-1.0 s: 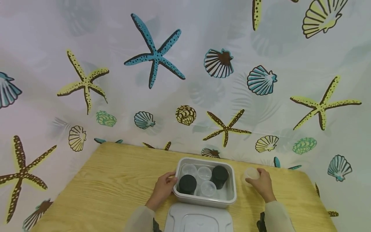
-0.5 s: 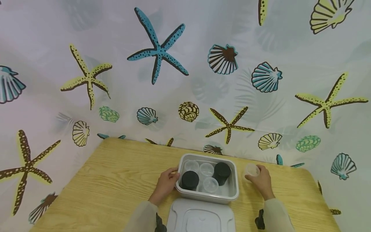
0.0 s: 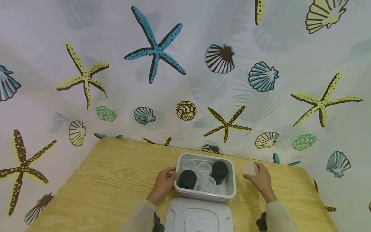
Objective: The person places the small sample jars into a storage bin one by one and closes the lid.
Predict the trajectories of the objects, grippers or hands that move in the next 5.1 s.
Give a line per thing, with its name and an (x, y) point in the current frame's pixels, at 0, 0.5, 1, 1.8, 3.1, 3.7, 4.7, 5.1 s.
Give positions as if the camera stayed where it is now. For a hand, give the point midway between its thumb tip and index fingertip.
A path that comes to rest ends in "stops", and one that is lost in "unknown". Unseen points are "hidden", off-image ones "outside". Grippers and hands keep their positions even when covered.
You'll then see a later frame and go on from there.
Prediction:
small clear plastic jar: (250, 171) (249, 173) (245, 175) (232, 175) (225, 181) (224, 181) (221, 187) (221, 187)
right hand: (233, 164) (233, 166) (229, 166) (217, 167) (211, 173) stops

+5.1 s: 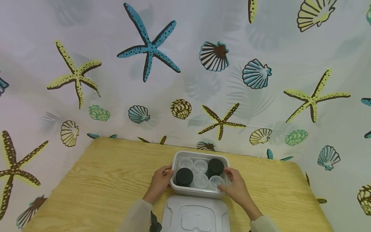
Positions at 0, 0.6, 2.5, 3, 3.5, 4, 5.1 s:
white plastic bin lid: (196, 218) (196, 218) (195, 220) (195, 219) (198, 220) (199, 213) (202, 174)
left hand: (165, 163) (158, 166) (155, 196) (159, 200) (158, 199) (154, 196) (165, 160)
right hand: (208, 171) (214, 173) (214, 215) unknown

